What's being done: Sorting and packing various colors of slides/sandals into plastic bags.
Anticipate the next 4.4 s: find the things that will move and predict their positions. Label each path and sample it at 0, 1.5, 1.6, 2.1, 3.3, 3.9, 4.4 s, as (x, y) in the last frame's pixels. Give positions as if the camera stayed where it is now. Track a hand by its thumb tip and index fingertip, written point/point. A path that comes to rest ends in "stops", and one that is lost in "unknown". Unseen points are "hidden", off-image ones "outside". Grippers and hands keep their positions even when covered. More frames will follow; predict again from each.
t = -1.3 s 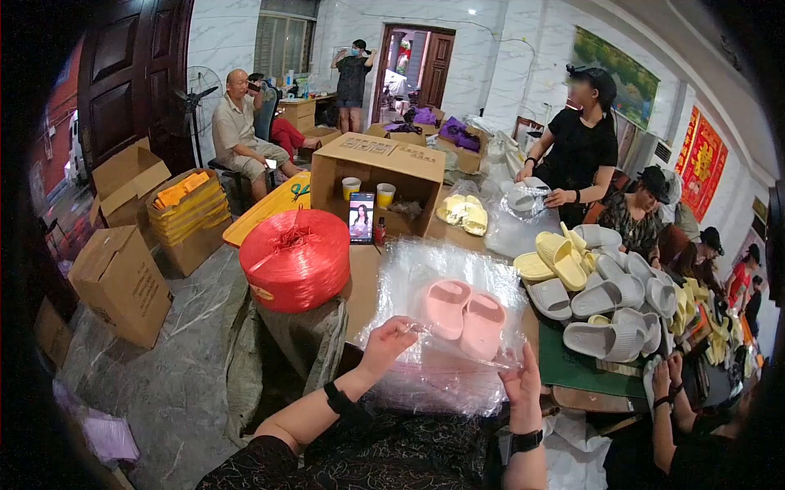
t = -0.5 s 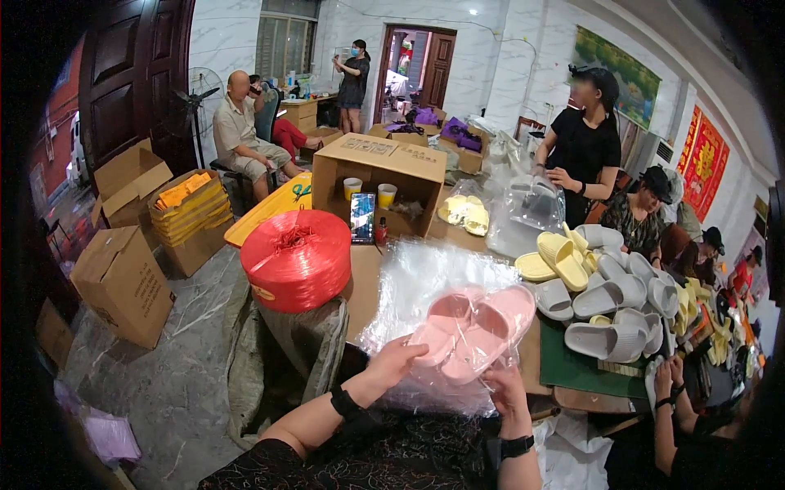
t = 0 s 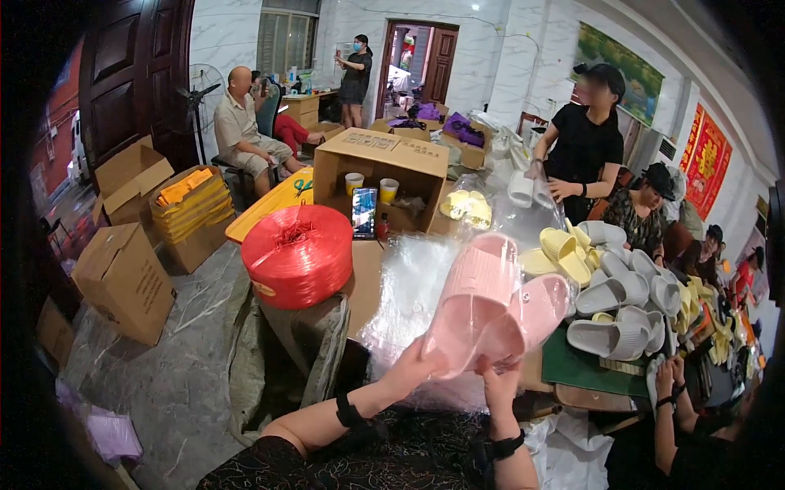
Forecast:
pink slides in clear bag: (493, 309) hidden hidden (278, 387) hidden hidden hidden
green woven sack: (285, 358) (295, 352) (292, 353) (296, 361) (286, 353) (292, 358) (301, 352)
left hand: (446, 361)/(445, 338) (302, 386)/(300, 381) (306, 395)/(304, 392) (261, 372)/(254, 375) (301, 353)/(305, 347) (333, 384)/(333, 386) (433, 358)/(449, 338)
right hand: (481, 358)/(501, 341) (461, 366)/(477, 342) (460, 366)/(475, 342) (463, 369)/(479, 346) (457, 368)/(476, 346) (440, 363)/(459, 341) (449, 363)/(469, 341)

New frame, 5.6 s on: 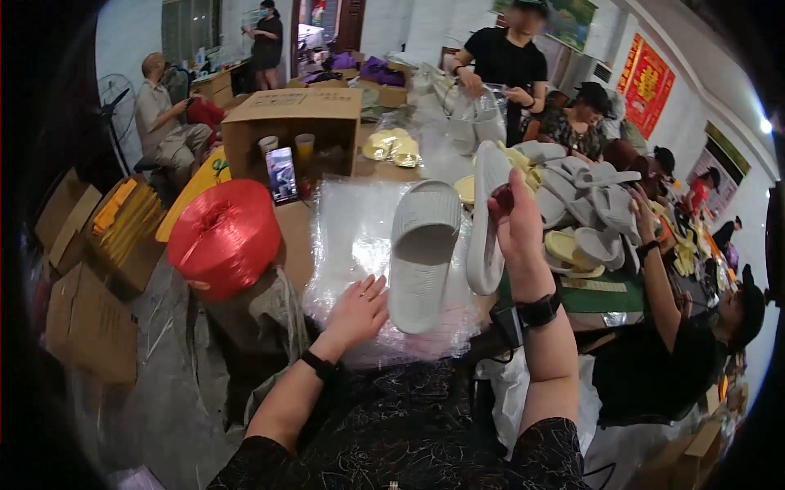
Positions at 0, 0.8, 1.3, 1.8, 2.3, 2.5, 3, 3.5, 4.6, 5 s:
pair of grey slides: (454, 243) (411, 260) (490, 263) (480, 333) (429, 355) (432, 346) (436, 333) (406, 264) (418, 268) (405, 262)
clear plastic bag: hidden hidden (387, 264) (390, 263) (393, 256) (392, 252) (391, 252) (391, 265) (409, 270) (407, 266)
left hand: (387, 312)/(388, 289) (387, 314)/(391, 294) (393, 323)/(393, 289) (379, 311)/(383, 297) (391, 301)/(395, 292) (383, 273)/(388, 266) (403, 299)/(418, 286) (403, 317)/(422, 309) (363, 322)/(383, 311) (337, 308)/(341, 300)
right hand: (520, 170)/(507, 186) (405, 249)/(422, 254) (496, 262)/(497, 267) (488, 335)/(492, 332) (439, 357)/(443, 353) (440, 352)/(448, 348) (437, 331)/(455, 337) (405, 265)/(416, 265) (474, 319)/(470, 300) (454, 314)/(439, 300)

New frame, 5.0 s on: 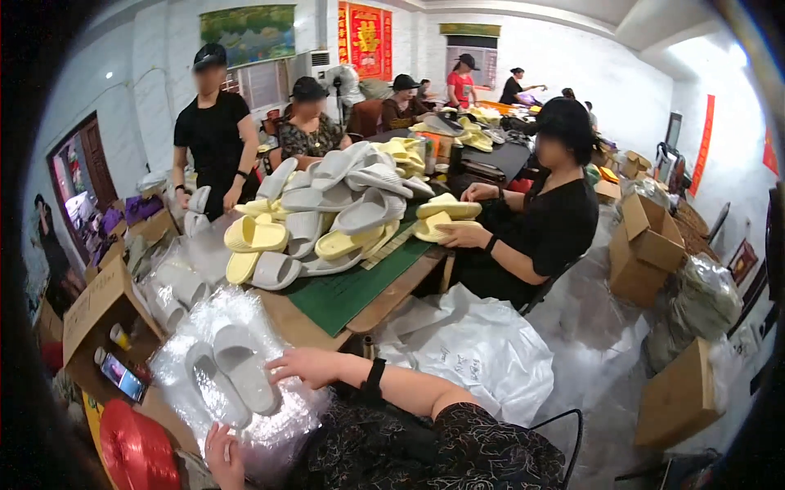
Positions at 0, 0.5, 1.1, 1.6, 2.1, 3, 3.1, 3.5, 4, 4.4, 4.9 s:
pair of grey slides: (231, 375) (228, 384) (215, 367) (235, 384) (239, 366) (236, 361) (236, 362) (218, 346) (190, 468) outside hidden
clear plastic bag: (233, 377) (231, 381) (223, 379) (234, 390) (235, 371) (235, 364) (235, 365) (214, 344) (183, 467) outside hidden
left hand: (233, 447)/(229, 439) (217, 446)/(211, 438) (195, 432)/(193, 426) (254, 450)/(249, 442) (237, 410)/(226, 411) (227, 405)/(224, 393) (226, 408)/(223, 395) (244, 411)/(234, 390) outside outside outside
right hand: (298, 377)/(276, 380) (299, 400)/(285, 397) (278, 348)/(272, 336) (312, 387)/(305, 384) (280, 354)/(292, 337) (279, 353)/(271, 336) (277, 356)/(267, 337) (262, 372)/(258, 338) (273, 415)/(246, 387) (282, 389)/(270, 370) (283, 393)/(271, 373)

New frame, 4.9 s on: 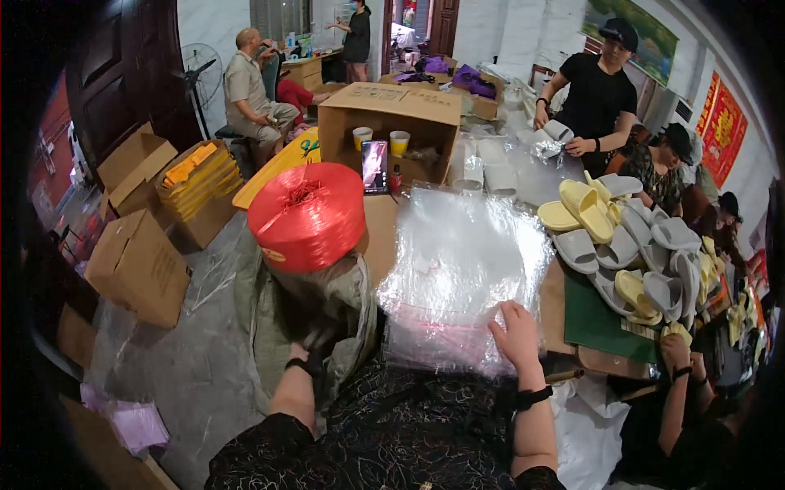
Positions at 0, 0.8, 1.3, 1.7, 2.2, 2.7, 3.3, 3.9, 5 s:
pair of grey slides: (575, 250) (575, 250) (575, 250) (575, 250) (579, 247) (614, 249) (499, 295) (484, 306) (490, 285)
left hand: (313, 346)/(307, 331) (383, 299)/(378, 292) (459, 310)/(461, 288) (453, 310)/(454, 287) stops
right hand: (493, 325)/(505, 304) (494, 326)/(508, 307) (493, 326)/(505, 307) (539, 282)/(546, 274) (586, 253)/(585, 253) (645, 260)/(646, 259) (564, 249)/(569, 246) (522, 265)/(531, 256) (487, 276)/(503, 282)

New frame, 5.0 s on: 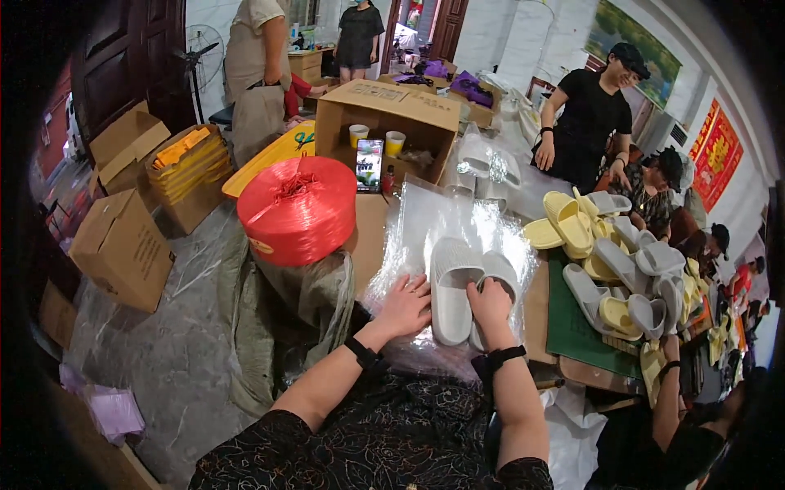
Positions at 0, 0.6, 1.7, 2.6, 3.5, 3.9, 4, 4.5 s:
pair of grey slides: (472, 292) (516, 306) (534, 357) (484, 361) (486, 369) (501, 377) (516, 375) (481, 380)
clear plastic bag: (448, 257) (448, 257) (455, 284) (457, 272) (454, 273) (455, 270) (455, 273) (462, 274)
left hand: (433, 315)/(436, 291) (433, 329)/(441, 291) (444, 337)/(455, 309) (449, 293)/(456, 292) (444, 314)/(449, 306) (446, 314)/(447, 306) (442, 311)/(444, 305) (456, 303)/(456, 299)
right hand: (469, 283)/(484, 289) (526, 301)/(531, 312) (547, 364)/(546, 358) (491, 371)/(501, 365) (498, 380)/(503, 369) (512, 385)/(519, 382) (526, 380)/(533, 380) (497, 388)/(502, 377)

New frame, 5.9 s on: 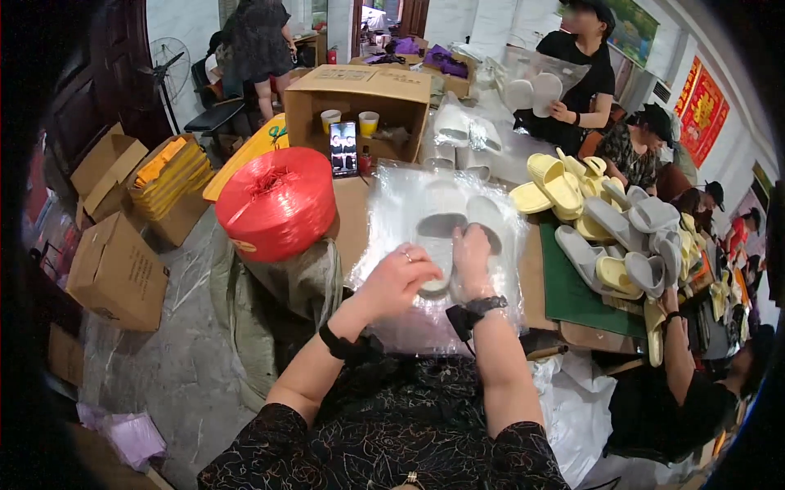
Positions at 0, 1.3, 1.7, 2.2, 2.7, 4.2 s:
pair of grey slides: (456, 239) (451, 261) (449, 259) (447, 255) (449, 253) (408, 233)
clear plastic bag: (444, 245) (446, 254) (445, 250) (444, 246) (445, 246) (412, 240)
left hand: (431, 281)/(439, 279) (390, 287)/(388, 288) (389, 281)/(384, 263) (407, 291)/(413, 278) (420, 279)/(394, 249) (395, 284)/(398, 273)
right hand: (454, 229)/(462, 232) (514, 297)/(507, 302) (498, 299)/(516, 290) (487, 295)/(482, 288) (473, 296)/(482, 292) (471, 289)/(486, 266)

